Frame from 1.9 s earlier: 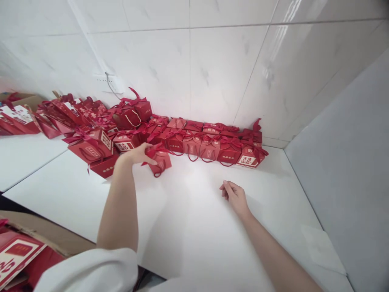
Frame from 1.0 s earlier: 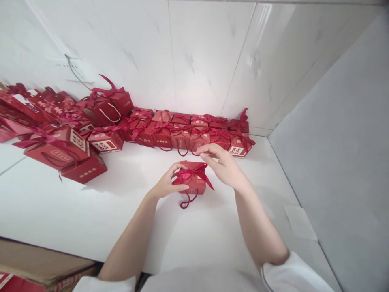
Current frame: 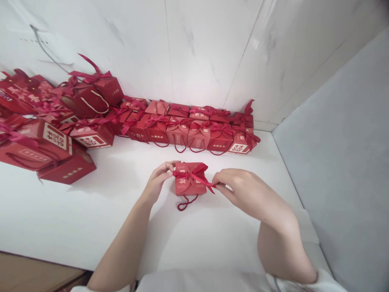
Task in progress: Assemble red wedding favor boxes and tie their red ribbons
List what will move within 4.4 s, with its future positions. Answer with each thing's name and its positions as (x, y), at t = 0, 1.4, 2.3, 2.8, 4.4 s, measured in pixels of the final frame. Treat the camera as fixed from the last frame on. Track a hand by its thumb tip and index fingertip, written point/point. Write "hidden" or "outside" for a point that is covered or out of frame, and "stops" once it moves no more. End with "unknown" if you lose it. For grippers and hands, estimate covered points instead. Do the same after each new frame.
red favor box with ribbon bow and cord handles: (190, 179) (183, 184) (186, 185) (186, 187) (188, 184)
left hand: (173, 172)/(173, 173) (175, 174)/(178, 187) (187, 179)/(187, 167) (187, 181)/(185, 166) (190, 178)/(186, 168)
right hand: (218, 183)/(215, 190) (170, 215)/(172, 193) (189, 204)/(180, 206) (201, 192)/(201, 183) (201, 177)/(201, 166)

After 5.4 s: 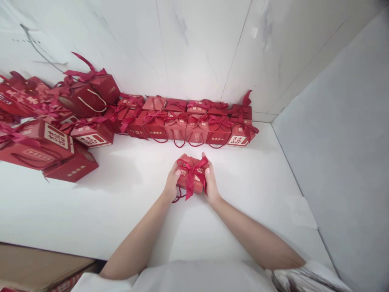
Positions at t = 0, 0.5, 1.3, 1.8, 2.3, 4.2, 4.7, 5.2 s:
red favor box with ribbon bow and cord handles: (192, 174) (198, 174) (195, 157) (195, 154) (187, 158) (191, 154) stops
left hand: (181, 170)/(186, 157) (197, 194)/(184, 154) (181, 164)/(181, 149) (176, 160)/(181, 152) (177, 163)/(179, 152) unknown

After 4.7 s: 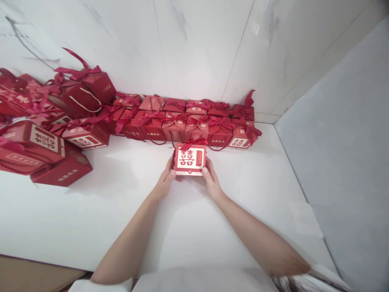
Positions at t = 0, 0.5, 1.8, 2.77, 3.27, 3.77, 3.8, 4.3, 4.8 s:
left hand: (174, 169)/(175, 154) (174, 169)/(176, 153) (174, 169)/(177, 153) (178, 172)/(177, 153) (180, 174)/(181, 155) (182, 174)/(181, 157) (182, 174)/(181, 157) (171, 165)/(181, 156) (173, 171)/(185, 160)
right hand: (203, 167)/(200, 155) (203, 168)/(201, 155) (203, 168)/(201, 155) (205, 171)/(202, 155) (206, 172)/(206, 156) (200, 177)/(212, 154) (199, 179)/(209, 156) (203, 175)/(204, 154) (204, 175)/(203, 153)

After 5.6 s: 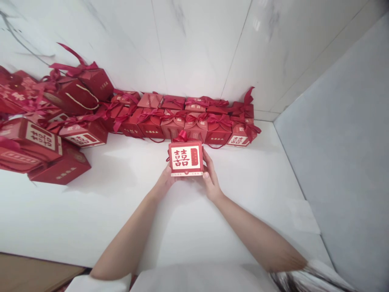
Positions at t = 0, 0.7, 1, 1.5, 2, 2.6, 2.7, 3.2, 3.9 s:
red favor box with ribbon bow and cord handles: (186, 158) (190, 161) (192, 160) (187, 160) (181, 159) (183, 180) (183, 177) (192, 183) (186, 193)
left hand: (170, 165)/(185, 159) (175, 163)/(175, 155) (187, 187)/(180, 155) (174, 163)/(176, 162) (147, 158)/(167, 156) (114, 156)/(129, 149) (107, 159)/(121, 152) (151, 167)/(154, 157) (174, 170)/(176, 158)
right hand: (205, 173)/(204, 151) (211, 164)/(211, 152) (215, 158)/(206, 151) (208, 161)/(200, 154) (202, 166)/(203, 164) (245, 149)/(240, 146) (258, 143)/(253, 139) (242, 173)/(234, 160) (213, 178)/(201, 169)

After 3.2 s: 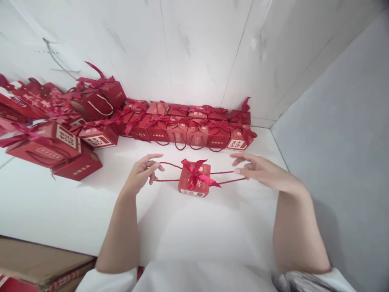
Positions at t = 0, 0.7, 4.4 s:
red favor box with ribbon bow and cord handles: (194, 178) (188, 186) hidden
left hand: (158, 163)/(161, 155) (179, 165)/(181, 156) (180, 164)/(183, 158)
right hand: (238, 169)/(231, 159) (213, 173)/(202, 166) unknown

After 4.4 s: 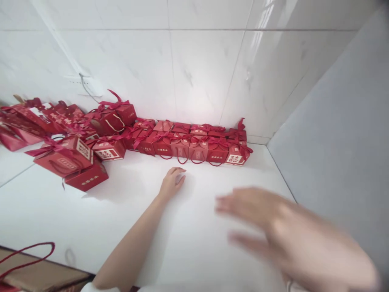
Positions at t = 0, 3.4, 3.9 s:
red favor box with ribbon bow and cream label: (238, 153) (238, 153) (198, 185)
left hand: (184, 176)/(186, 171) (185, 176)/(187, 175) (178, 168)/(186, 167)

